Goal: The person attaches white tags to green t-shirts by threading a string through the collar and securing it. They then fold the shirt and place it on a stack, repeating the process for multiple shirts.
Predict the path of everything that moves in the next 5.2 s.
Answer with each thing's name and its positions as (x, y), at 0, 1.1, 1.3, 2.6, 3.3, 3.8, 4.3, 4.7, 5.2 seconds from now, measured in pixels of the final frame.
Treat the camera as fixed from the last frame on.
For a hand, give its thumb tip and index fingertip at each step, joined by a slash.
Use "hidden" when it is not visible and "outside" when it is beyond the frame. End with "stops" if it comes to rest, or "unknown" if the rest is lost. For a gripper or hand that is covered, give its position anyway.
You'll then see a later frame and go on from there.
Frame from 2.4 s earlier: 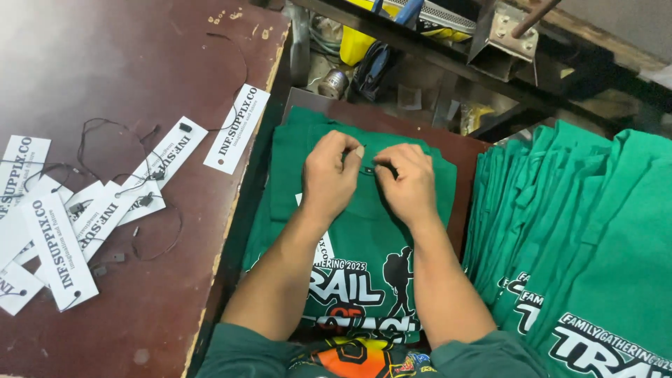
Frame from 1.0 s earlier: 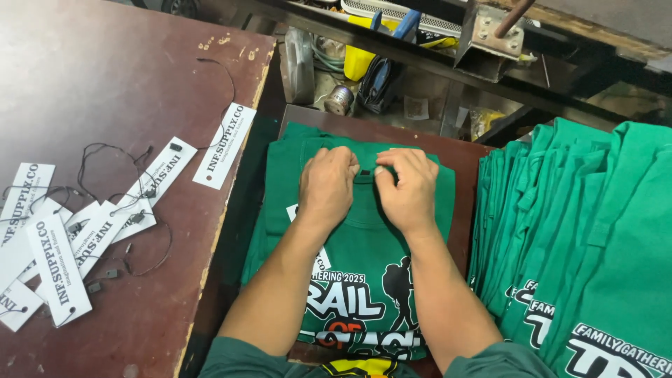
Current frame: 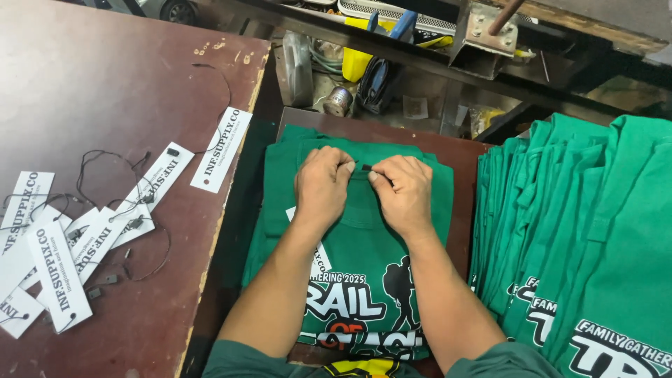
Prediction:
white hang tag with black string: (313, 248) (312, 247) (311, 248) (313, 248) (311, 248) (312, 248) (314, 256) (314, 259) (375, 219)
left hand: (351, 166)/(348, 168) (353, 169)/(352, 170) (353, 169)/(352, 171) (358, 173)/(357, 173) (357, 173)/(357, 174) (359, 175)/(358, 176) (360, 169)/(359, 162) (364, 165)/(358, 165) (358, 160)/(359, 156)
right hand: (370, 173)/(374, 178) (369, 170)/(372, 176) (368, 170)/(371, 176) (364, 173)/(366, 176) (366, 173)/(365, 176) (368, 172)/(369, 176) (436, 159)/(428, 161) (371, 180)/(375, 182) (459, 191)/(449, 190)

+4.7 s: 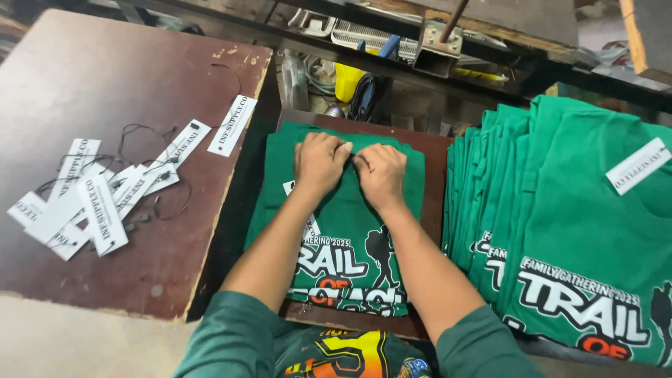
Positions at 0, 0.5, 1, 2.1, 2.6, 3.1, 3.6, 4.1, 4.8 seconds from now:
folded green printed t-shirt: (344, 218) (344, 218) (344, 218) (344, 218) (344, 218) (344, 218) (340, 206) (338, 207) (346, 184)
white hang tag with black string: (307, 216) (358, 190) (355, 191) (351, 182) (351, 182) (351, 182) (351, 182) (351, 182) (332, 157)
left hand: (349, 146)/(344, 148) (345, 146)/(346, 144) (343, 144)/(342, 143) (378, 287)/(389, 262) (368, 287)/(375, 275) (362, 272)/(373, 260) (361, 254)/(366, 232) (331, 274)/(359, 246) (302, 259)/(331, 224)
right hand: (354, 158)/(358, 159) (430, 172)/(422, 171) (422, 173)/(418, 172) (427, 207)/(430, 194) (443, 253)/(443, 227) (431, 275)/(427, 249) (449, 241)/(441, 208) (396, 178)/(408, 155) (396, 129)/(403, 92)

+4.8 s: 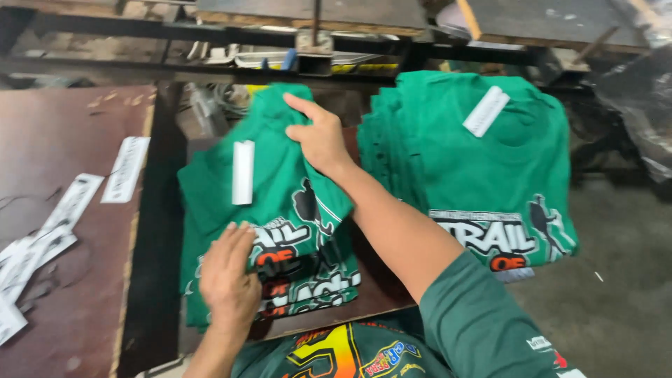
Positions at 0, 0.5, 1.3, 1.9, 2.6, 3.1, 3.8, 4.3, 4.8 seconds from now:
folded green printed t-shirt: (268, 194) (520, 155) (479, 169) (480, 161) stops
white hang tag with black string: (243, 172) (515, 113) (510, 128) (505, 133) stops
white hang tag with black string: (71, 206) (71, 206) (71, 206) (71, 206) (71, 206) (71, 206) (84, 190) hidden hidden
left hand: (236, 275)/(252, 233) (539, 212)/(550, 186) (504, 119)/(476, 82) (506, 122)/(475, 82) (458, 145)/(442, 90) (133, 138)/(127, 125) (7, 153)/outside (9, 156)/outside (2, 160)/outside
right hand: (291, 131)/(287, 97) (586, 99)/(613, 56) (532, 114)/(536, 82) (531, 116)/(543, 122) (472, 150)/(493, 109) (351, 137)/(343, 98) (91, 194)/(69, 165) (84, 184)/(73, 170) (78, 171)/(69, 163)

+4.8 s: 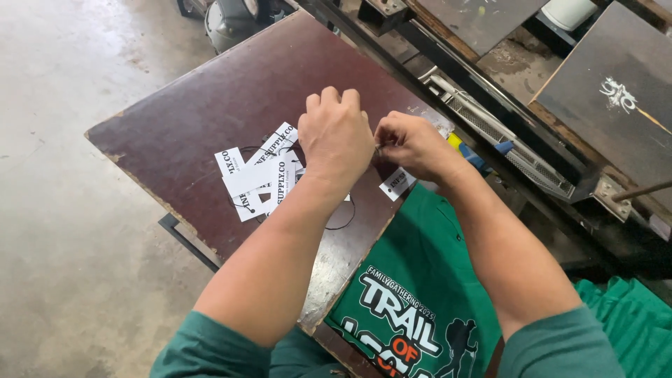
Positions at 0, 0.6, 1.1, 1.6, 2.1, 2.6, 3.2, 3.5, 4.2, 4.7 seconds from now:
white hang tag with black string: hidden (393, 106) (436, 201) (479, 297) (428, 280) (396, 269) (397, 290) (395, 290) hidden hidden
left hand: (359, 119)/(351, 110) (390, 103)/(377, 68) (478, 218)/(503, 179) (524, 296)/(532, 276) (452, 302)/(463, 272) (468, 262)/(468, 249) (468, 249)/(469, 247) (463, 249)/(466, 243) (454, 232)/(456, 230) (458, 233)/(457, 234)
right hand: (377, 154)/(379, 147) (426, 100)/(424, 90) (479, 193)/(506, 175) (488, 326)/(465, 319) (461, 308)/(458, 311) (482, 265)/(478, 255) (475, 243)/(472, 234) (470, 245)/(468, 234) (484, 242)/(483, 232) (460, 244)/(462, 238)

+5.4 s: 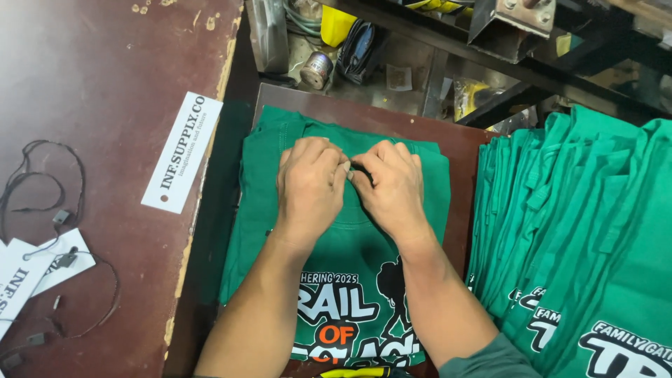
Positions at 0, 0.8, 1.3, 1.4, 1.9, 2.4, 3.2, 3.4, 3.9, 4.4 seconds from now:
right hand: (350, 174)/(355, 166) (352, 172)/(355, 163) (359, 155)/(362, 160) (360, 154)/(363, 163) (361, 168)/(365, 153) (360, 160)/(360, 160) (360, 162)/(364, 161) (359, 160)/(364, 152) (361, 161)/(360, 162) (364, 162)/(362, 162)

